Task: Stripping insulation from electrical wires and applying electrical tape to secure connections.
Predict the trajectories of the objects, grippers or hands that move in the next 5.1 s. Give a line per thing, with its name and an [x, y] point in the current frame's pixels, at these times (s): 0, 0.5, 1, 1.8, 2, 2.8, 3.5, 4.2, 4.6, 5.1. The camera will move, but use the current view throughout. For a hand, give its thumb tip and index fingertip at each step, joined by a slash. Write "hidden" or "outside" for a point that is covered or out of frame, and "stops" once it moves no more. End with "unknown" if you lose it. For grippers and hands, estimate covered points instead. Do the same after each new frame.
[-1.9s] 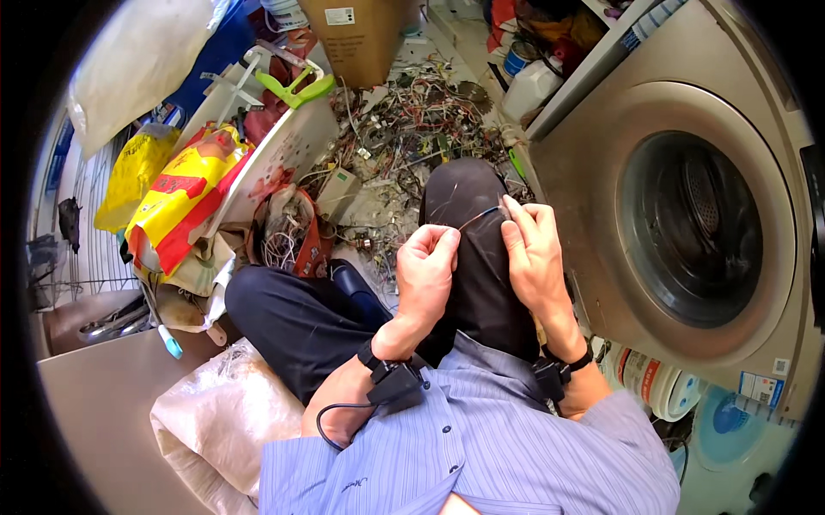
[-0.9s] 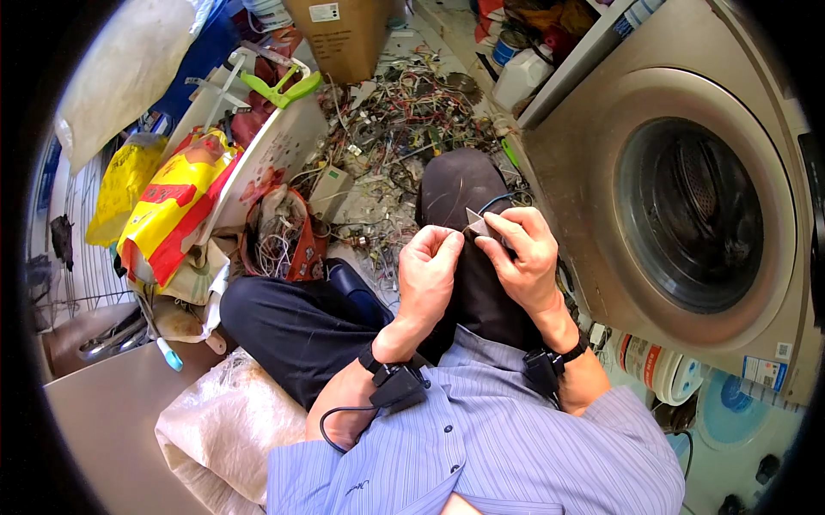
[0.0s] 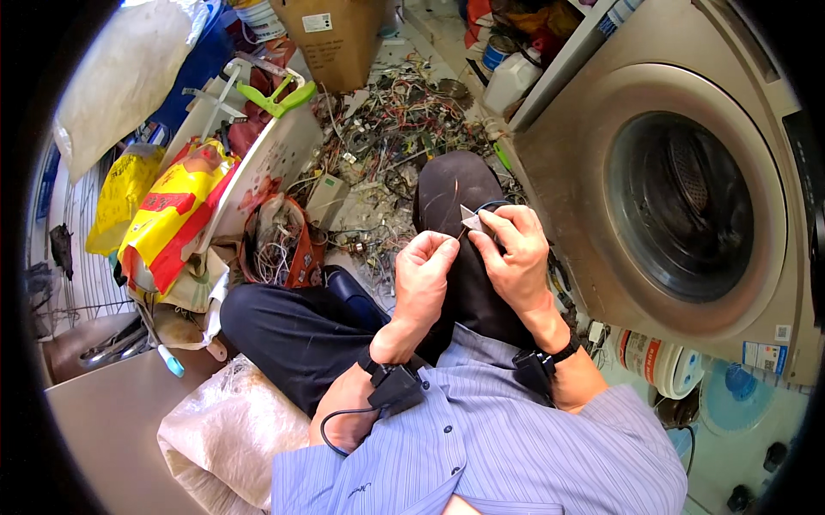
utility knife: [482, 225] [476, 231] [483, 208] [424, 166] [419, 191] [401, 215] [414, 211] [421, 208] [424, 215] [423, 217]
thin blue insulated copper wire: [474, 214] [464, 223] [454, 226] [397, 194] [391, 199] [394, 194] [406, 191] [411, 210] stops
left hand: [453, 242]/[457, 248] [445, 248]/[446, 253] [441, 248]/[443, 253] [395, 235]/[397, 239] [389, 238]/[393, 242] [398, 236]/[402, 241] [405, 237]/[408, 243] [407, 255]/[409, 257] [408, 250]/[410, 252] [414, 245]/[417, 246]
right hand: [480, 233]/[487, 216] [477, 239]/[481, 220] [460, 215]/[468, 227] [411, 164]/[418, 159] [414, 193]/[414, 177] [400, 222]/[399, 205] [411, 219]/[409, 200] [420, 213]/[418, 197] [423, 220]/[421, 202] [422, 223]/[419, 206]

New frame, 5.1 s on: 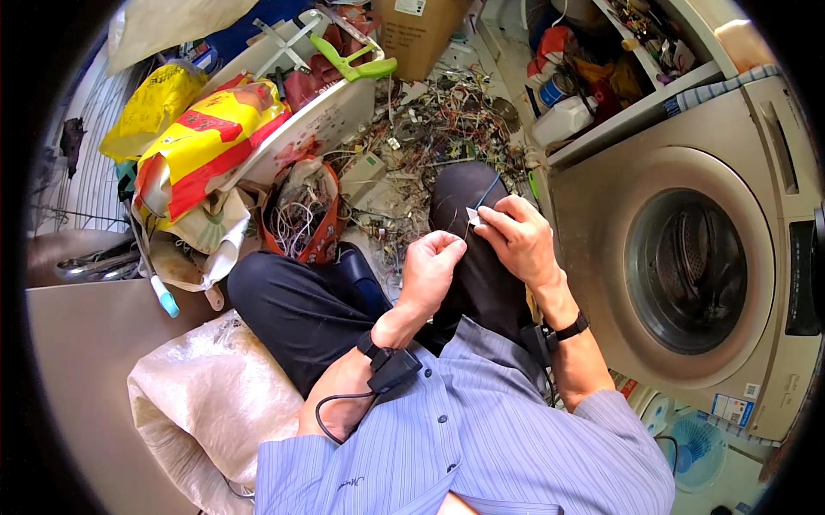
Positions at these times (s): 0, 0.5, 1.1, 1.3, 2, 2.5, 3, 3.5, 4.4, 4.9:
utility knife: [486, 221] [497, 222] [521, 221] [531, 218] [547, 263] [523, 272] [525, 234] [502, 259] [502, 257] [503, 265]
thin blue insulated copper wire: [476, 210] [477, 226] [479, 248] [484, 248] [489, 244] [491, 276] [494, 244] [494, 243] [485, 249] [487, 254]
left hand: [464, 244]/[466, 246] [453, 265]/[454, 268] [415, 316]/[417, 319] [394, 334]/[395, 337] [450, 295]/[454, 297] [470, 299]/[474, 304] [482, 271]/[484, 274] [482, 259]/[482, 269] [465, 273]/[464, 275] [463, 282]/[460, 285]
right hand: [483, 226]/[487, 210] [492, 225]/[497, 211] [515, 224]/[523, 211] [524, 224]/[533, 211] [533, 244]/[519, 248] [505, 256]/[502, 265] [509, 238]/[513, 238] [501, 264]/[511, 251] [499, 265]/[507, 251] [502, 271]/[508, 258]

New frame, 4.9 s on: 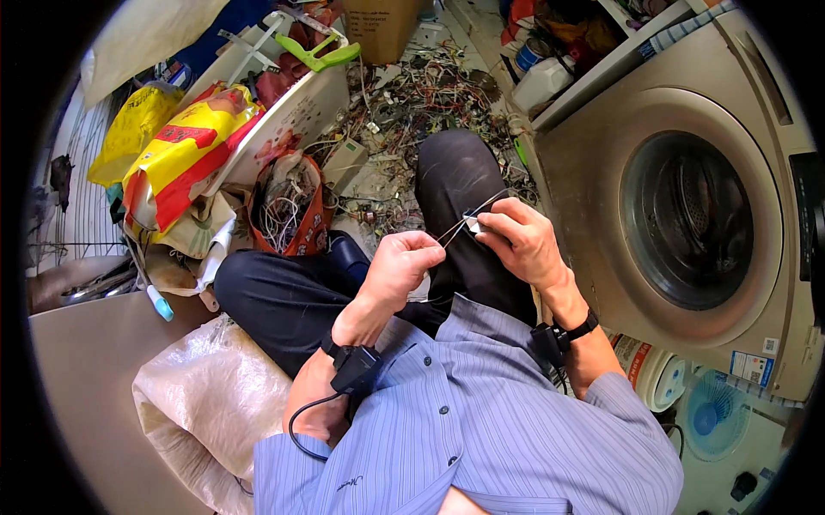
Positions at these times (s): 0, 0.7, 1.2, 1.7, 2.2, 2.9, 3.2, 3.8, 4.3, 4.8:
utility knife: [483, 228] [490, 229] [506, 218] [508, 239] [528, 239] [578, 226] [565, 232] [553, 233] [520, 193] [542, 181]
thin blue insulated copper wire: [465, 219] [463, 219] [464, 216] [473, 223] [481, 222] [445, 183] [430, 170] [443, 192] [438, 197] [459, 212]
left hand: [445, 250]/[442, 254] [438, 250]/[432, 255] [437, 245]/[433, 250] [462, 238]/[463, 247] [448, 231]/[449, 241] [319, 203]/[325, 206] [294, 192]/[303, 192] [340, 160]/[350, 178] [325, 172]/[330, 197] [376, 183]/[374, 200]
right hand: [484, 235]/[488, 220] [490, 238]/[493, 222] [502, 226]/[508, 210] [487, 219]/[477, 227] [505, 225]/[506, 234] [570, 208]/[568, 214] [557, 214]/[556, 219] [550, 234]/[551, 230] [506, 190]/[513, 189] [523, 189]/[520, 190]

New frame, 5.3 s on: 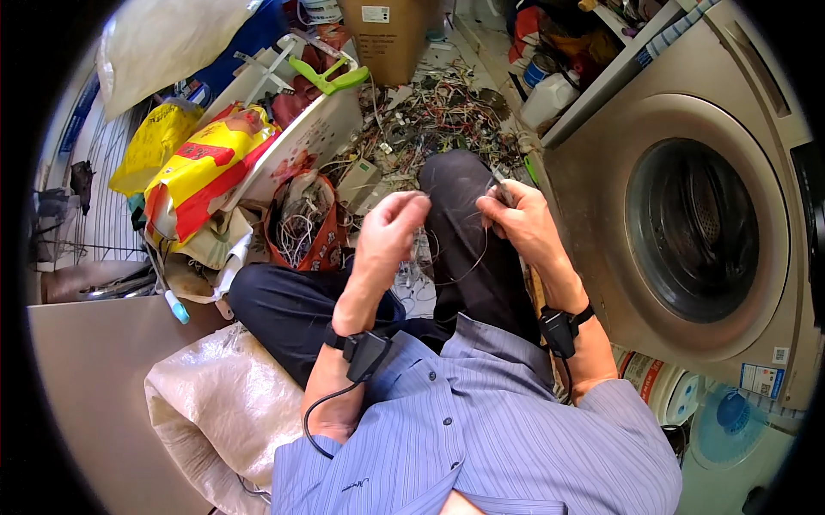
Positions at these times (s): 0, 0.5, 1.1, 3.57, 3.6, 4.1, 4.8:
utility knife: [505, 193] [489, 202] [505, 200] [524, 202] [518, 205] [484, 246] [502, 237]
thin blue insulated copper wire: [464, 264] [457, 228] [471, 223] [459, 230] [459, 231] [458, 240] [455, 234]
left hand: [420, 197]/[425, 198] [452, 222]/[461, 229] [464, 237]/[471, 246] [443, 250]/[449, 259] [444, 250]/[451, 258] [449, 251]/[454, 255] [440, 240]/[446, 252]
right hand: [484, 201]/[490, 212] [463, 208]/[467, 211] [477, 185]/[475, 194] [506, 192]/[503, 193] [495, 201]/[491, 198] [481, 251]/[471, 236] [482, 241]/[478, 238]

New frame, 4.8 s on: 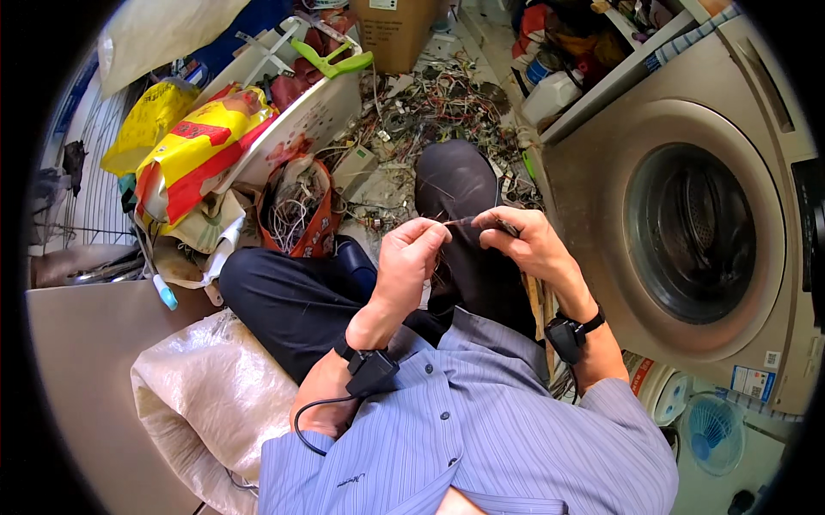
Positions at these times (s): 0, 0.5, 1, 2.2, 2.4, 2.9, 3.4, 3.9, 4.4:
utility knife: [505, 228] [504, 225] [572, 206] [499, 223] [502, 225] [537, 195] [522, 200] [497, 211] [493, 210]
thin blue insulated copper wire: [458, 223] [471, 229] [430, 208] [466, 230] [469, 233] [464, 201] [459, 199] [462, 207] [463, 214]
left hand: [442, 228]/[447, 240] [452, 240]/[457, 252] [405, 239]/[412, 250] [450, 240]/[457, 249] [452, 245]/[458, 255] [383, 209]/[397, 216] [432, 198]/[439, 193] [455, 210]/[457, 202] [457, 216]/[459, 215]
right hand: [485, 231]/[481, 228] [495, 228]/[500, 224] [562, 201]/[562, 202] [496, 225]/[504, 218] [504, 222]/[513, 217] [515, 196]/[513, 198] [496, 202]/[495, 204] [474, 212]/[473, 211] [474, 215]/[478, 215]

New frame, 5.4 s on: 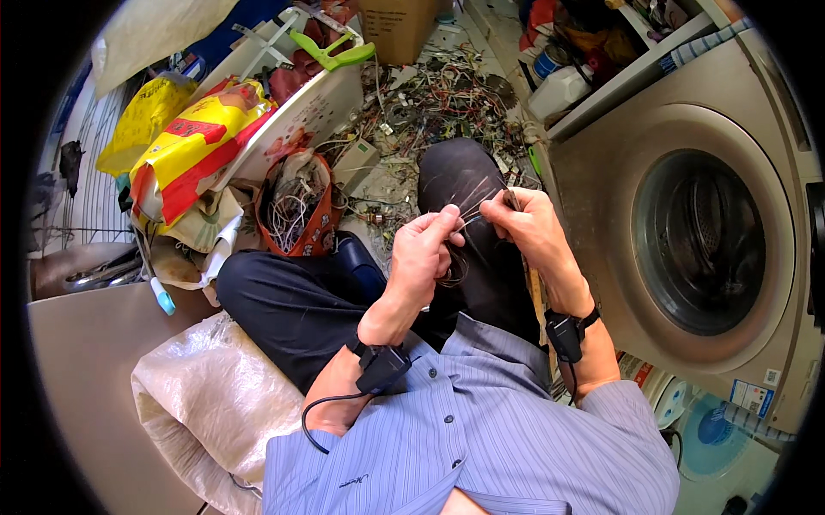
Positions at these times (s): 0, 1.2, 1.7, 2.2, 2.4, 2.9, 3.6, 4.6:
utility knife: [512, 203] [505, 223] [512, 217] [511, 207] [501, 221] [496, 235] stops
left hand: [453, 213]/[458, 227] [466, 226]/[472, 237] [469, 236]/[474, 242] [461, 227]/[467, 232] stops
right hand: [484, 206]/[494, 222] [479, 220]/[484, 229] [487, 214]/[495, 224] [508, 206]/[507, 187] [497, 234]/[508, 199] [490, 247]/[497, 222] stops

